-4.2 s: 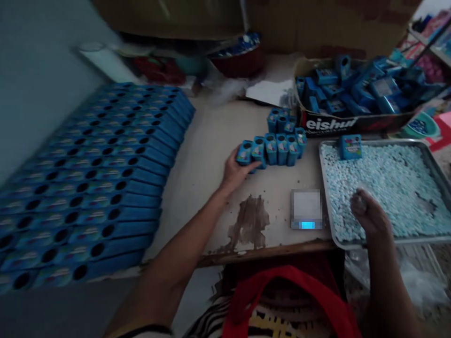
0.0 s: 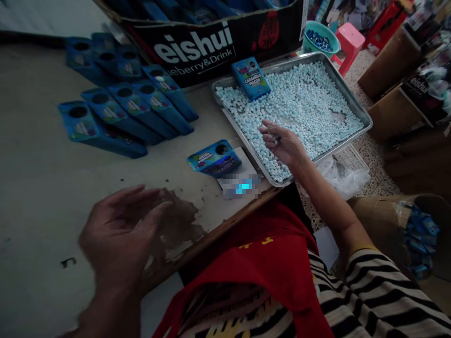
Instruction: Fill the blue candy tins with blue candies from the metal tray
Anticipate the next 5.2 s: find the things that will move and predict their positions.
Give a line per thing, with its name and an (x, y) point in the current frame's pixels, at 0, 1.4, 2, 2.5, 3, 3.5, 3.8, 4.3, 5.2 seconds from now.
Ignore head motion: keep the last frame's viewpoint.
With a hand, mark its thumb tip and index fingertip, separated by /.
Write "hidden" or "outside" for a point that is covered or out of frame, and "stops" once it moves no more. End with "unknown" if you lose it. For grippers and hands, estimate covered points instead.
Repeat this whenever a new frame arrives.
blue candy tin: (214, 160) (214, 160) (232, 145) (224, 158) (222, 156) (222, 156) (222, 156) (222, 156) (223, 144)
left hand: (174, 204)/(146, 186) (218, 183)/(185, 166) (218, 144)/(229, 136) (225, 174)/(195, 162) (176, 199)/(161, 194) (176, 191)/(163, 184) (213, 177)/(163, 155) (231, 169)/(204, 152) (222, 152)/(215, 139)
right hand: (264, 128)/(264, 122) (254, 136)/(258, 129) (257, 131)/(250, 131) (278, 132)/(277, 122) (281, 149)/(277, 143) (278, 142)/(285, 139) (273, 149)/(276, 148) (273, 150)/(274, 148) (251, 129)/(250, 139)

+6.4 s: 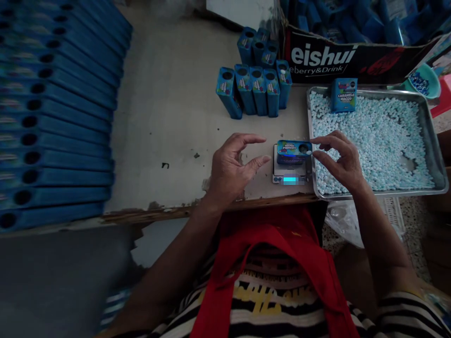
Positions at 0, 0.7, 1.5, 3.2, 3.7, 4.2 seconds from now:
blue candy tin: (293, 152) (293, 152) (293, 152) outside (74, 169) (78, 207)
left hand: (268, 157)/(264, 141) (271, 159)/(267, 142) (283, 156)/(283, 130) outside (83, 179)/(111, 160) (58, 214)/(101, 190)
right hand: (314, 154)/(310, 144) (308, 154)/(309, 155) (343, 136)/(347, 126) unknown

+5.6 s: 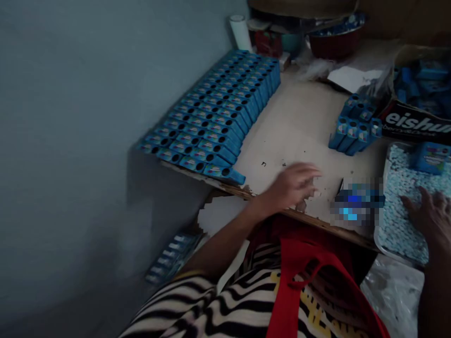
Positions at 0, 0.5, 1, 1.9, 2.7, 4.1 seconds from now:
blue candy tin: (225, 174) (227, 180) (240, 181) (240, 173) stops
blue candy tin: (361, 198) (361, 198) (361, 198) (370, 198) (372, 182) (366, 191)
left hand: (314, 189)/(322, 180) (238, 188)/(239, 166) (252, 187)/(252, 159) (365, 198)/(369, 192) (374, 195)/(364, 174) (359, 204)/(354, 180)
right hand: (399, 195)/(416, 183) (385, 223)/(395, 198) (419, 192)/(420, 203) (400, 198)/(397, 199) (416, 194)/(396, 192) (416, 203)/(400, 200)

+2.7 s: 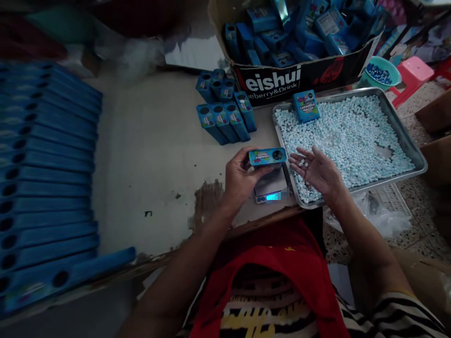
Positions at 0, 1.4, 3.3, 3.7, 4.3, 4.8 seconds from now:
blue candy tin: (266, 158) (270, 168) hidden hidden (71, 279) (71, 279)
blue candy tin: (211, 124) (211, 124) (267, 167) (268, 170) stops
left hand: (277, 167)/(262, 152) (274, 182)/(257, 163) unknown
right hand: (313, 143)/(298, 150) (306, 155)/(302, 157) (267, 169)/(276, 171) (313, 191)/(307, 157) (308, 158)/(311, 155) (310, 167)/(311, 165)

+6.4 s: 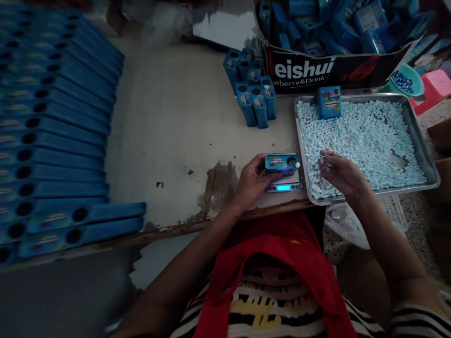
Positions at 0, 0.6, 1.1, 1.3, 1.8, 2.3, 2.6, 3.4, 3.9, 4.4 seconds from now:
blue candy tin: (282, 163) (280, 163) (280, 163) (280, 163) (288, 157) (99, 168) (81, 197) (89, 194) (95, 192) (95, 192)
blue candy tin: (259, 107) (259, 107) (259, 107) (259, 107) (259, 107) (262, 105) (264, 110) (283, 162) stops
left hand: (283, 174)/(273, 159) (235, 165)/(222, 150) (243, 168)/(238, 156) (243, 170)/(241, 159) (290, 166)/(293, 148) (90, 164)/(118, 150) (95, 195)/(121, 181) (166, 185)/(169, 160) (236, 173)/(240, 158) (260, 178)/(259, 158)
right hand: (322, 157)/(321, 153) (316, 160)/(315, 160) (301, 168)/(310, 171) (301, 168)/(307, 171) (295, 133)/(302, 139) (274, 102)/(264, 95) (273, 109)/(276, 110) (320, 147)/(323, 150) (323, 156)/(327, 160) (290, 150)/(298, 152)

